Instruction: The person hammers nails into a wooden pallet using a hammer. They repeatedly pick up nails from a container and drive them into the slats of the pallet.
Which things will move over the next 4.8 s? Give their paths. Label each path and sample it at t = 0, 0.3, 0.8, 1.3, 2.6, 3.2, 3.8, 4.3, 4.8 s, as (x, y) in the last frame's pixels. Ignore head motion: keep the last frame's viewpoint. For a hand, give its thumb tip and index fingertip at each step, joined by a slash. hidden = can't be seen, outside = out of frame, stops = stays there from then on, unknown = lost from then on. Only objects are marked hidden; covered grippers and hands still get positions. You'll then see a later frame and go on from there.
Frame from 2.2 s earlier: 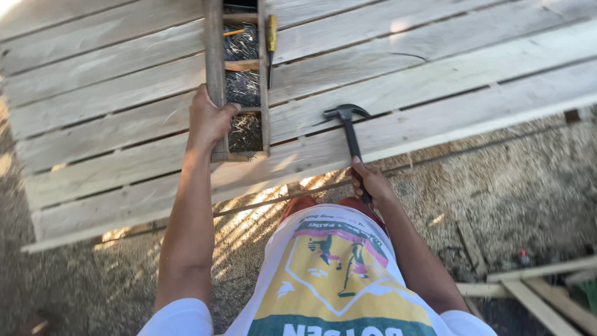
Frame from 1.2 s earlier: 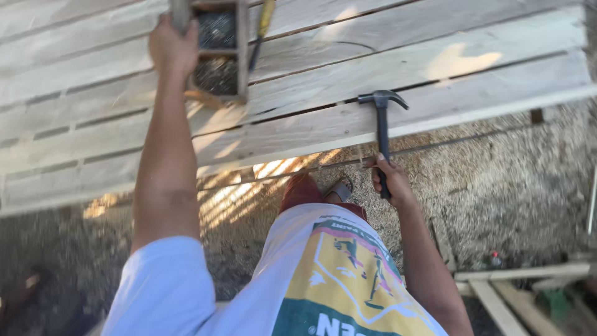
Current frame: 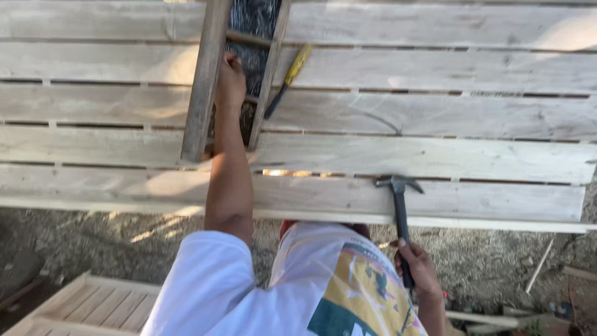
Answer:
black claw hammer: (401, 217) (374, 216) (388, 204) (392, 202) (471, 216) (457, 190) (384, 158) (398, 159) (400, 162)
small metal nail: hidden hidden hidden hidden (290, 184) (295, 148) (311, 119) hidden hidden
left hand: (237, 55)/(234, 52) (222, 17)/(218, 10) (212, 34)/(208, 34) (215, 27)/(212, 29) (296, 182)/(292, 177) (297, 149)/(295, 143) (309, 118)/(308, 114) unknown
right hand: (402, 240)/(392, 245) (380, 237)/(377, 240) (388, 228)/(383, 233) (394, 221)/(387, 232) (484, 225)/(463, 234) (454, 194)/(444, 202) (380, 177)/(382, 182) (394, 175)/(393, 178) (391, 170)/(392, 175)

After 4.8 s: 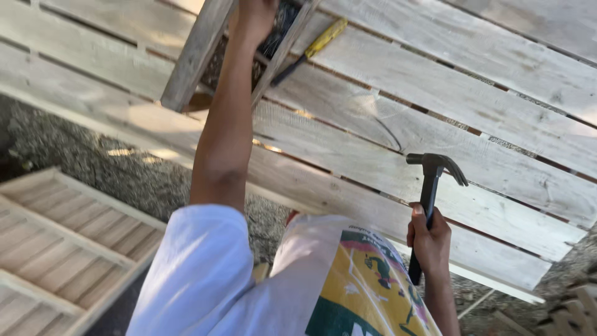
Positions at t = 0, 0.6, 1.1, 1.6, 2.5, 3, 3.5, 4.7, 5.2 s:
black claw hammer: (428, 196) (434, 191) (432, 201) (431, 203) (395, 122) (425, 142) (425, 157) (383, 152) (424, 170)
left hand: (272, 0)/outside (252, 17)/(252, 19) unknown
right hand: (416, 199)/(410, 202) (421, 203)/(412, 203) (419, 212)/(411, 213) (418, 212)/(411, 220) (382, 141)/(392, 148) (408, 160)/(411, 169) (411, 170)/(408, 180) (371, 168)/(382, 170) (407, 185)/(409, 197)

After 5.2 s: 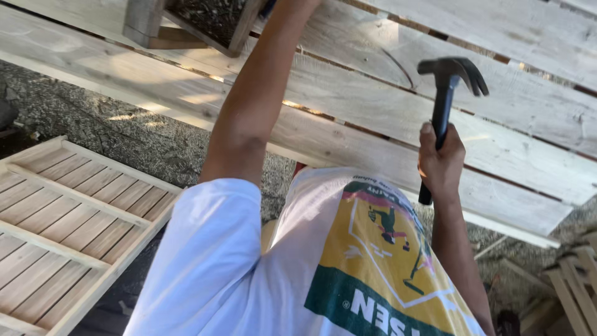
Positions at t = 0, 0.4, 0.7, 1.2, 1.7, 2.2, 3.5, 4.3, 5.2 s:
black claw hammer: (442, 110) (467, 141) (472, 150) (473, 156) (469, 168) (473, 183) (470, 211) (487, 206) (542, 64)
yellow-handled chisel: (267, 8) (342, 67) (404, 116) (406, 112) (408, 111) (407, 113) (390, 110) (387, 107) (411, 88)
right hand: (424, 129)/(426, 143) (450, 153)/(439, 161) (458, 158)/(444, 165) (457, 164)/(443, 171) (453, 176)/(438, 181) (456, 187)/(441, 190) (440, 214)/(415, 221) (458, 198)/(433, 202) (534, 83)/(511, 112)

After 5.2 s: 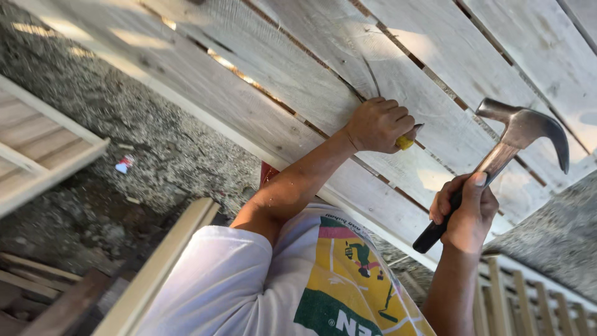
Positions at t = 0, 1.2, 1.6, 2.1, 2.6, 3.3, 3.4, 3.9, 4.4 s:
black claw hammer: (494, 163) outside (516, 90) (480, 85) (361, 36) outside (561, 89) (371, 26) (423, 94)
yellow-handled chisel: (382, 121) (374, 106) (375, 106) (372, 103) (370, 101) (368, 107) (369, 113) (365, 104) (378, 126)
left hand: (412, 131)/(400, 130) (408, 112)/(395, 111) (409, 112)/(396, 110) (405, 111)/(392, 110) (403, 118)/(392, 115) (398, 120)/(387, 118) (398, 121)/(385, 119) (393, 121)/(384, 118) (401, 136)/(396, 132)
right hand: (481, 177)/(452, 189) (458, 39)/(448, 55) (426, 78)/(444, 77) (406, 69)/(418, 60) (375, 58)/(392, 48) (424, 75)/(435, 74) (407, 73)/(419, 70) (381, 60)/(396, 58) (423, 120)/(435, 129)

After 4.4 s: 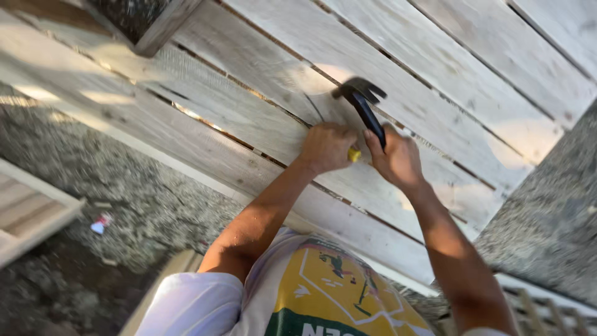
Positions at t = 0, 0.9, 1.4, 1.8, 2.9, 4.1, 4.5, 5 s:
black claw hammer: (366, 112) (404, 274) (409, 278) (414, 258) (413, 245) (407, 233) (401, 227) (378, 209)
yellow-handled chisel: (333, 143) (296, 104) (282, 71) (327, 69) (389, 115) (357, 68) stops
left hand: (354, 150)/(349, 146) (328, 154)/(320, 129) (299, 110)/(295, 73) (351, 39)/(352, 49) (414, 135)/(407, 117) outside outside (319, 102)/(322, 95)
right hand: (369, 134)/(381, 141) (404, 278)/(384, 277) (410, 283)/(390, 282) (412, 259)/(393, 261) (411, 241)/(392, 242) (408, 230)/(388, 229) (391, 228)/(386, 226) (362, 225)/(365, 223)

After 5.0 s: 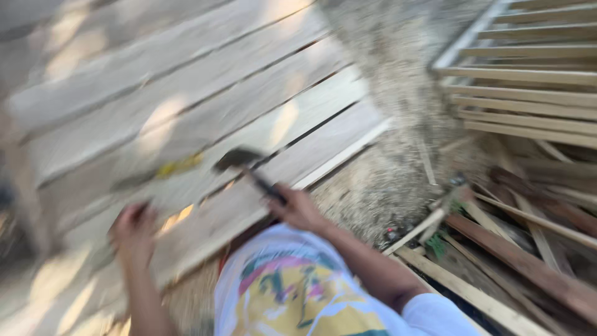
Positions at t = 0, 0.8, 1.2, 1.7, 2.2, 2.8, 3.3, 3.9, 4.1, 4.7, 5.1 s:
black claw hammer: (257, 177) (204, 201) (207, 206) (229, 175) (231, 179) (170, 200) (174, 205) (248, 162) (250, 160) (231, 155) (214, 142)
yellow-handled chisel: (160, 172) (160, 172) (160, 172) (160, 172) (160, 172) (160, 172) (160, 172) (117, 122) (131, 117) (139, 119) (149, 131)
left hand: (153, 204)/(150, 198) (175, 206)/(171, 203) (176, 206)/(173, 204) (30, 232)/(25, 225) (48, 216)/(35, 211) (147, 202)/(147, 199) (149, 206)/(149, 201) (118, 116)/(118, 120) (125, 105)/(125, 116) (158, 110)/(154, 118) (167, 134)/(157, 138)
right hand: (266, 198)/(272, 190) (218, 216)/(226, 207) (216, 218)/(223, 209) (232, 194)/(248, 197) (236, 198)/(250, 204) (181, 222)/(197, 216) (186, 223)/(201, 213) (245, 180)/(252, 190) (245, 176)/(250, 187) (226, 169)/(233, 180) (209, 157)/(216, 168)

